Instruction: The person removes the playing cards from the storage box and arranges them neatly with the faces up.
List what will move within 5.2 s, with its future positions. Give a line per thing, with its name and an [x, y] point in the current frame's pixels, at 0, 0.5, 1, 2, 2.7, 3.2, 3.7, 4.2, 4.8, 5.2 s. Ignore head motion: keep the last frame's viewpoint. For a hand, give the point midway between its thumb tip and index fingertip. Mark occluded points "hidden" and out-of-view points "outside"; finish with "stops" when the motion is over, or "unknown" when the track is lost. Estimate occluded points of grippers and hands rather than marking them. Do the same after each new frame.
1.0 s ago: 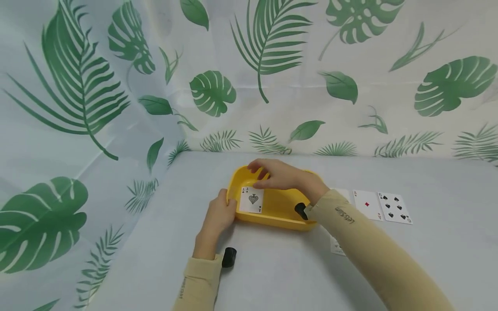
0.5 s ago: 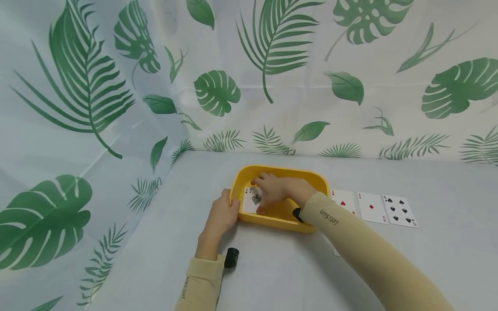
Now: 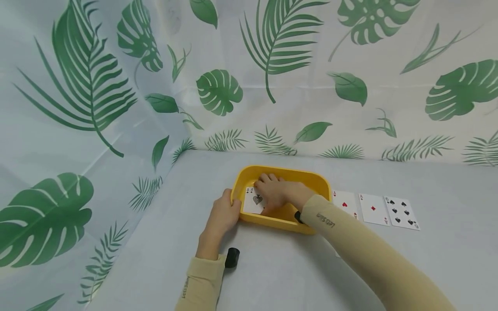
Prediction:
ace of spades card: [256, 200] [256, 201] [259, 192] [305, 186] [357, 209] [377, 234] [384, 247] stops
right hand: [265, 201] [267, 201] [268, 193] [314, 186] [367, 211] [385, 234] [393, 247] [390, 241] [375, 210] [360, 191]

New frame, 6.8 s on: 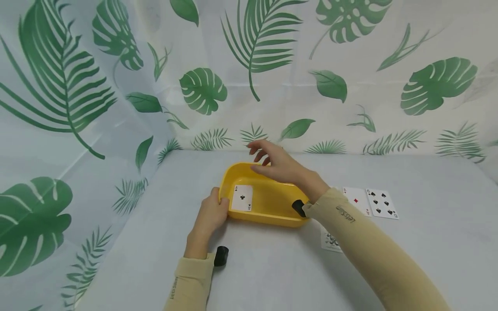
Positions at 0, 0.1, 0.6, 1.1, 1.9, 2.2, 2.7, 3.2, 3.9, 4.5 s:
ace of clubs card: [243, 198] [243, 198] [243, 198] [242, 198] [245, 185] [252, 176] [279, 172] [329, 184] [370, 204] [389, 229]
right hand: [258, 158] [252, 162] [246, 187] [251, 197] [254, 185] [261, 177] [288, 173] [336, 186] [378, 206] [397, 229]

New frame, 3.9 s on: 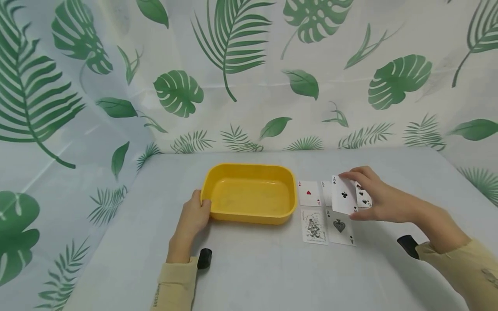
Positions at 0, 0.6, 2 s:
ace of clubs card: [344, 195] [363, 218] [368, 230]
right hand: [351, 197] [370, 218] [375, 233]

